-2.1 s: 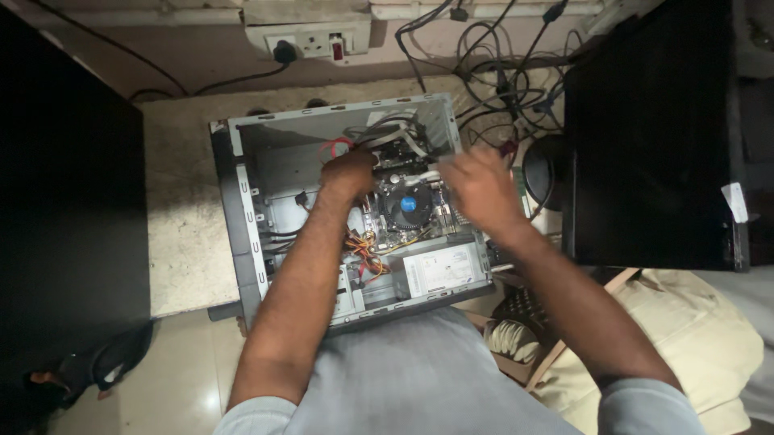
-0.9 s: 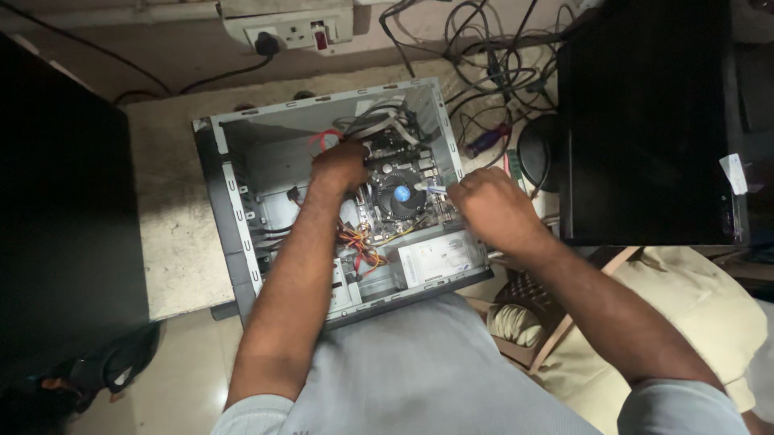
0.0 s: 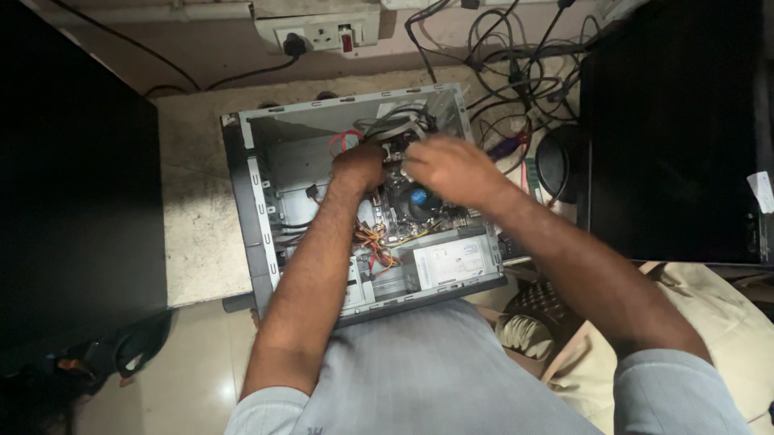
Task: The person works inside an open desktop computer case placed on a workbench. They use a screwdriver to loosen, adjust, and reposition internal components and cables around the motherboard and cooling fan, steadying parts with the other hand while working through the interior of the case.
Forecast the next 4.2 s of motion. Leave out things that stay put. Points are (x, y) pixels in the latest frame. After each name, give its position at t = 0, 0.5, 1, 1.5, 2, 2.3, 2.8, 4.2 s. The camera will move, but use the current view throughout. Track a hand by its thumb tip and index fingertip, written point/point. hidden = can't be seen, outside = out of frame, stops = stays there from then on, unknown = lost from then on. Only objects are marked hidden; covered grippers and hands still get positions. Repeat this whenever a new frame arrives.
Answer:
white and blue toothbrush: (397, 164) (413, 176) (409, 186) (406, 196) (428, 220) (457, 203) (421, 202) (475, 194)
left hand: (376, 173)/(382, 162) (376, 174)/(382, 161) (378, 168)/(382, 158) (376, 175)/(381, 163) (382, 175)/(381, 163) (384, 177)/(381, 165) (377, 172)/(380, 161) (404, 196)/(388, 175)
right hand: (425, 178)/(414, 171) (429, 171)/(427, 167) (429, 166)/(433, 167) (424, 217)/(417, 210) (471, 245)/(445, 228) (495, 228)/(472, 208) (455, 218)/(436, 200) (510, 197)/(504, 187)

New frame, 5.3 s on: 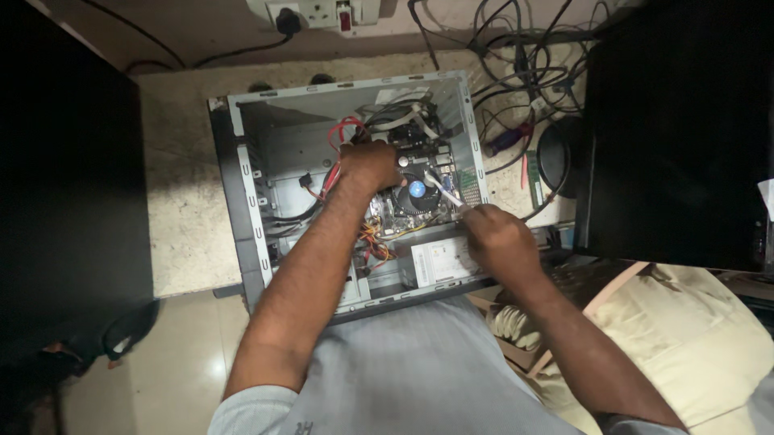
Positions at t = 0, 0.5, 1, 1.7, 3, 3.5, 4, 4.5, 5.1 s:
white and blue toothbrush: (449, 195) (430, 191) (422, 195) (422, 193) (426, 197) (410, 196) (453, 201) (437, 203) (418, 192)
left hand: (401, 185)/(386, 163) (399, 194)/(388, 167) (392, 184)/(385, 171) (390, 182)/(383, 170) (395, 190)/(385, 171) (395, 191)/(386, 172) (396, 203)/(388, 179) (391, 184)/(388, 174) (387, 176)/(387, 170)
right hand: (477, 235)/(463, 211) (444, 228)/(439, 208) (434, 221)/(430, 209) (428, 222)/(426, 213) (427, 219)/(427, 219) (412, 223)/(416, 225) (463, 225)/(465, 219) (440, 227)/(442, 222) (421, 220)/(422, 220)

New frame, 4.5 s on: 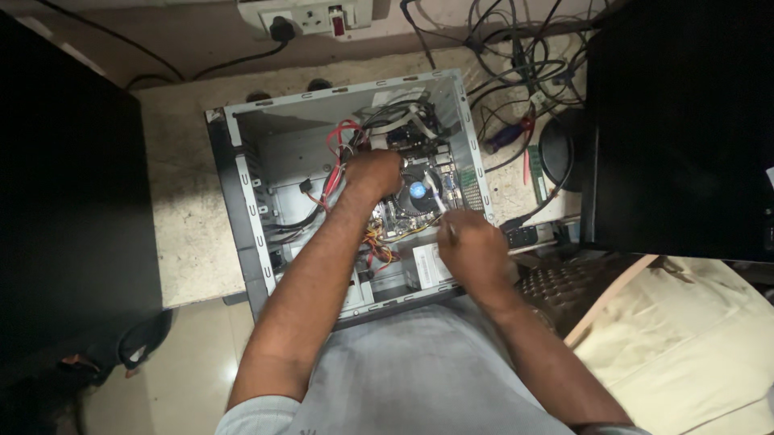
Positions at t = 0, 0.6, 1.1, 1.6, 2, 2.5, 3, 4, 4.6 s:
white and blue toothbrush: (439, 201) (420, 191) (470, 192) (446, 208) (437, 200) (410, 197) (464, 211) (447, 203) (465, 217)
left hand: (392, 183)/(389, 173) (389, 176)/(388, 170) (392, 173)/(391, 165) (392, 185)/(393, 173) (397, 199)/(396, 177) (397, 195)/(396, 179) (411, 202)/(417, 165) (403, 203)/(406, 175) (406, 207)/(402, 181)
right hand: (443, 225)/(445, 220) (424, 219)/(425, 219) (487, 211)/(485, 205) (453, 228)/(455, 220) (437, 217)/(439, 218) (411, 229)/(413, 223) (476, 236)/(478, 229) (453, 224)/(451, 218) (474, 232)/(477, 229)

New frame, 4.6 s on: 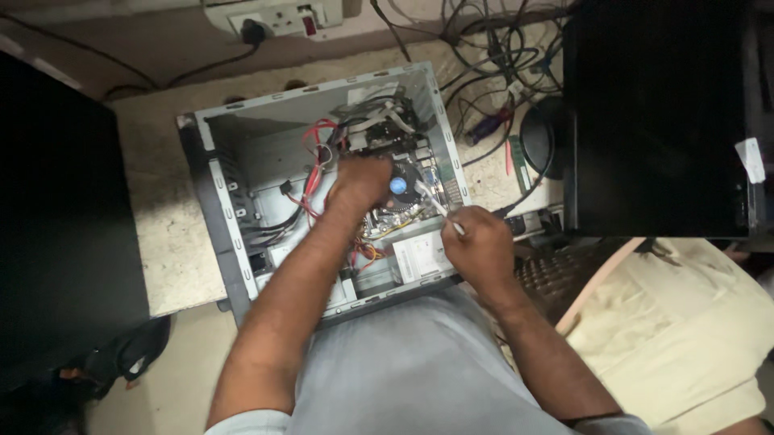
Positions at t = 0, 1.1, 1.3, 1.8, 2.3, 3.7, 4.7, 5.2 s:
white and blue toothbrush: (438, 207) (447, 206) (424, 210) (432, 204) (427, 187) (418, 173) (432, 166) (432, 162)
left hand: (385, 201)/(381, 176) (387, 207)/(379, 174) (393, 206)/(381, 169) (385, 196)/(379, 172) (384, 191)/(380, 169) (383, 194)/(377, 173) (387, 196)/(379, 171) (387, 183)/(385, 169)
right hand: (447, 221)/(451, 218) (451, 220)/(457, 221) (431, 227)/(436, 228) (453, 218)/(448, 207) (467, 194)/(449, 176) (433, 200)/(432, 196) (457, 184)/(456, 177) (457, 190)/(456, 178)

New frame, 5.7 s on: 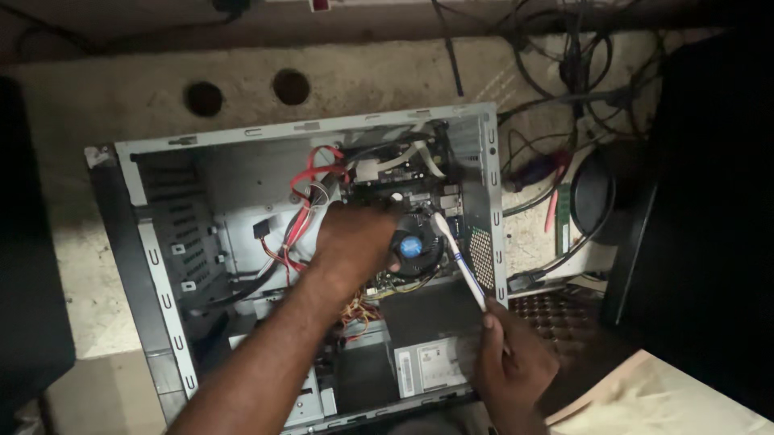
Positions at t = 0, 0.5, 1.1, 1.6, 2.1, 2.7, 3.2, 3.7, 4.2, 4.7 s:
white and blue toothbrush: (461, 261) (454, 280) (450, 302) (465, 304) (432, 223) (449, 209) (458, 201) (459, 193) (472, 195) (484, 215)
bundle of red, black and grey internal cables: (321, 175) (321, 175) (321, 175) (333, 157) (329, 147) stops
left hand: (389, 264)/(392, 222) (393, 272)/(402, 218) (397, 275)/(414, 219) (370, 213)/(388, 176) (370, 203)/(364, 164) (379, 212)/(362, 174) (379, 206)/(363, 178) (379, 212)/(368, 167) (378, 200)/(369, 165) (371, 211)/(376, 166)
right hand: (494, 316)/(494, 301) (474, 321)/(476, 308) (470, 341)/(472, 332) (472, 344)/(481, 324) (446, 266)/(442, 234) (471, 240)/(471, 225) (493, 209)/(479, 198) (501, 196)/(485, 179) (508, 198)/(502, 182) (512, 243)/(511, 227)

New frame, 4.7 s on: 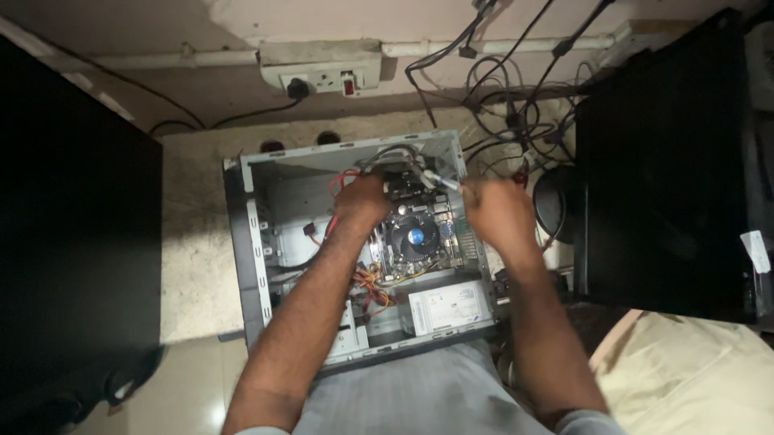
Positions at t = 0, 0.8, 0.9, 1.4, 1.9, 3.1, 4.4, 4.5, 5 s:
white and blue toothbrush: (445, 181) (400, 200) (403, 204) (403, 192) (404, 195) (405, 202) (409, 201) (408, 199) (414, 190)
bundle of red, black and grey internal cables: (353, 176) (359, 167) (361, 165) (361, 162) stops
left hand: (381, 202)/(382, 176) (370, 195)/(372, 184) (368, 193)/(367, 185) (365, 186)/(367, 178) (367, 185)/(373, 172) (364, 184)/(369, 176) (367, 187)/(368, 178) (366, 187)/(368, 176) (366, 184)/(378, 169)
right hand: (462, 193)/(463, 189) (410, 213)/(414, 214) (410, 213)/(414, 216) (409, 209)/(413, 214) (417, 208)/(419, 212) (435, 210)/(422, 202) (430, 202)/(420, 194) (428, 197)/(421, 192) (437, 181)/(439, 183)

